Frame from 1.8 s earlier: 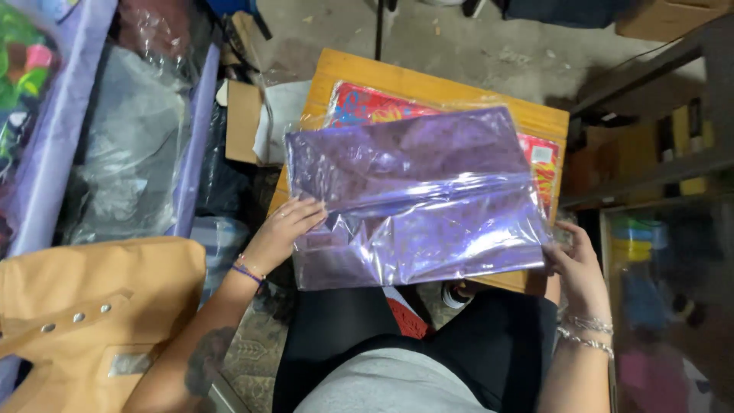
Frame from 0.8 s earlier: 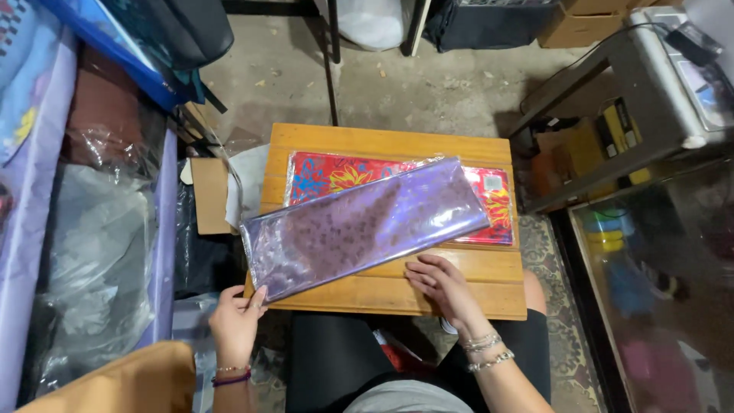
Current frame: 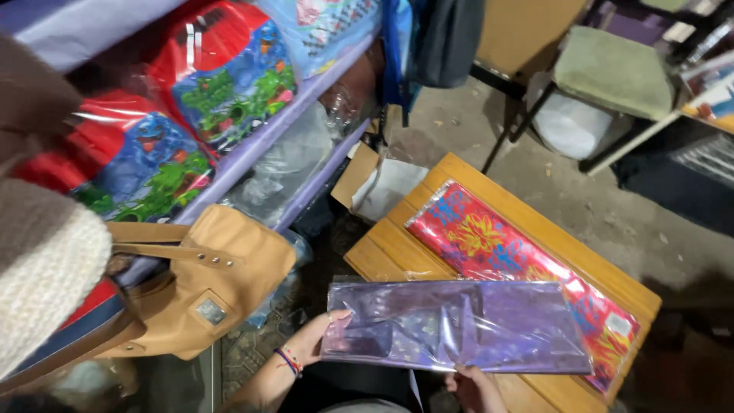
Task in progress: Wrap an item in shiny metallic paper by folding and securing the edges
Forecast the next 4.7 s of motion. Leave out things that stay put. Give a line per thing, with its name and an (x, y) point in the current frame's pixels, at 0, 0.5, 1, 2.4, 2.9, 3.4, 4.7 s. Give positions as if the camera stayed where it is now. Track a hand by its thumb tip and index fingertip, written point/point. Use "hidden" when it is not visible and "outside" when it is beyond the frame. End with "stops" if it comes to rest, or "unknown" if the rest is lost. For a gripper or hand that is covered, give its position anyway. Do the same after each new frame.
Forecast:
purple metallic wrapping paper: (456, 326) (684, 396) hidden hidden hidden hidden hidden
red floral foil wrapping paper with silver back: (522, 264) (522, 264) (522, 264) (522, 264) (522, 264) (522, 264) (530, 332)
left hand: (350, 314)/(348, 319) (482, 328)/(490, 314) outside outside (494, 287)/(494, 284) (445, 263)/(444, 251) (431, 292)/(432, 294)
right hand: (460, 365)/(453, 363) outside unknown

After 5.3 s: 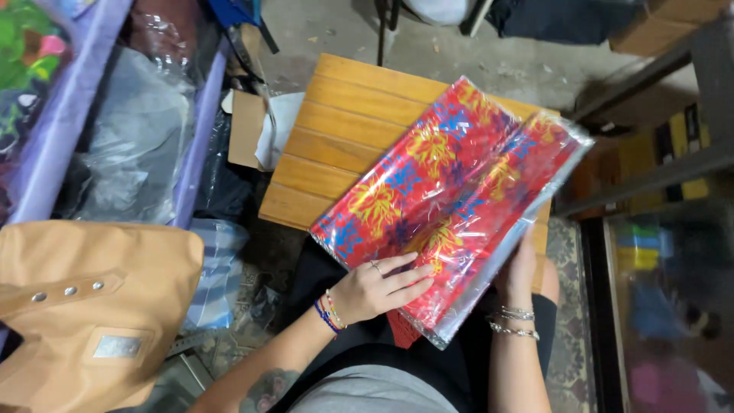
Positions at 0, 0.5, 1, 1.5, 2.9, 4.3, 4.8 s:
red floral foil wrapping paper with silver back: (450, 209) (455, 207) (452, 212) (464, 220) (405, 198) (434, 186) (417, 178)
left hand: (415, 291)/(430, 282) (441, 366)/(455, 303) (447, 349)/(469, 305) (380, 227)/(388, 226) (368, 367)/(358, 355) (296, 249)/(311, 235) (279, 257)/(281, 252)
right hand: (527, 229)/(506, 218) (493, 291)/(503, 273) (472, 301)/(501, 276) (472, 306)/(499, 278) (455, 291)/(447, 259) (522, 309)/(506, 301) (525, 274)/(514, 263)

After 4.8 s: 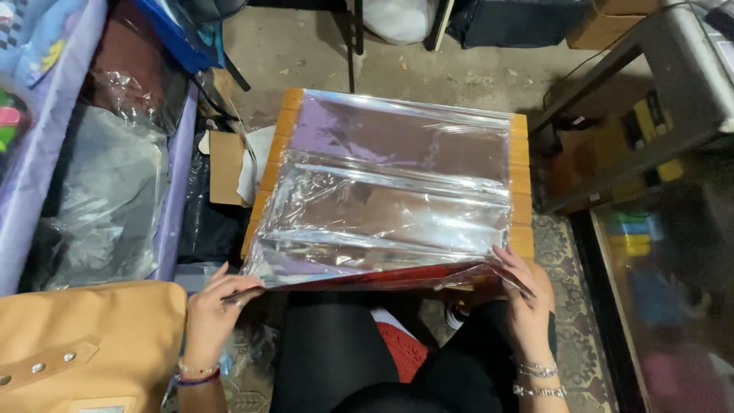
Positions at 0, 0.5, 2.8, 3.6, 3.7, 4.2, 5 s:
red floral foil wrapping paper with silver back: (388, 195) (393, 210) (412, 210) (409, 207) stops
left hand: (258, 293)/(259, 288) (367, 337)/(374, 340) (423, 349)/(426, 345) (423, 319)/(431, 314) (423, 314)/(431, 307) (417, 284)/(421, 279) (404, 293)/(414, 299)
right hand: (505, 277)/(493, 267) (524, 269)/(578, 239) outside (473, 306)/(470, 303) (465, 301)/(462, 297) (436, 286)/(436, 282) (416, 287)/(434, 275)

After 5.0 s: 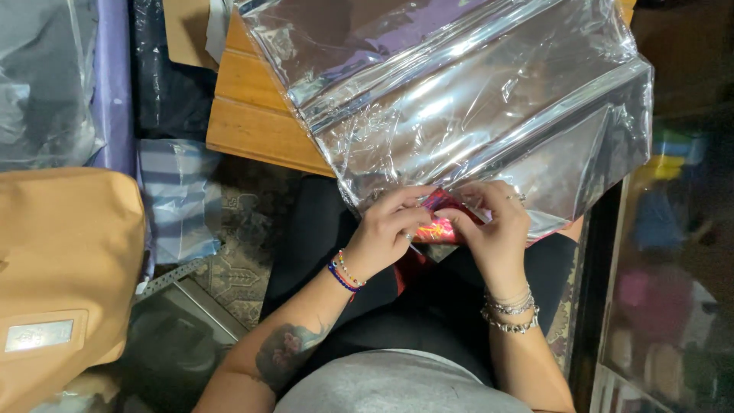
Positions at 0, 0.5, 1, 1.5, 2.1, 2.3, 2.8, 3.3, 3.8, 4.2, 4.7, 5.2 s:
left hand: (418, 214)/(431, 223) (436, 221)/(417, 223) (432, 217)/(430, 198) (426, 212)/(426, 200) (433, 221)/(434, 205) (432, 218)/(436, 210) (431, 224)/(437, 225) (432, 222)/(435, 224) (432, 221)/(435, 222) (432, 219)/(439, 218) (431, 221)/(436, 228) (433, 218)/(435, 221)
right hand: (435, 209)/(461, 197) (437, 208)/(445, 208) (448, 217)/(446, 218) (445, 218)/(441, 212) (434, 213)/(439, 212) (435, 217)/(439, 213) (453, 220)/(466, 216) (442, 219)/(450, 217) (443, 235)/(444, 228) (452, 225)/(450, 219) (443, 217)/(452, 219) (444, 220)/(448, 212)

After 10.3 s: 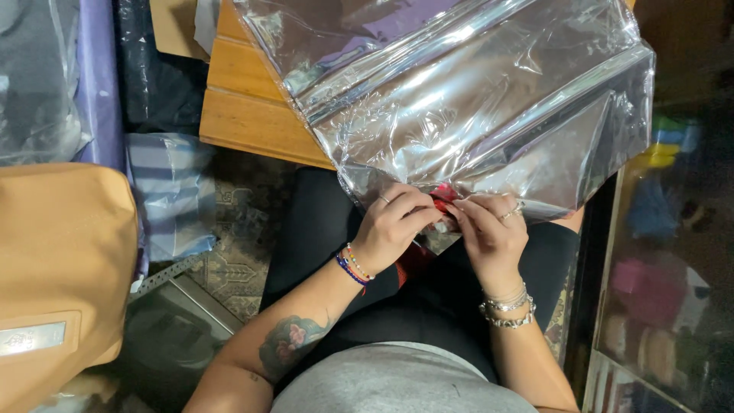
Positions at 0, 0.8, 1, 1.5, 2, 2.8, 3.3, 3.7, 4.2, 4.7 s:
right hand: (451, 204)/(458, 203) (462, 211)/(456, 205) (461, 203)/(463, 199) (445, 210)/(463, 199) (441, 211)/(453, 206) (455, 216)/(452, 208) (453, 219)/(454, 213) (456, 208)/(461, 195) stops

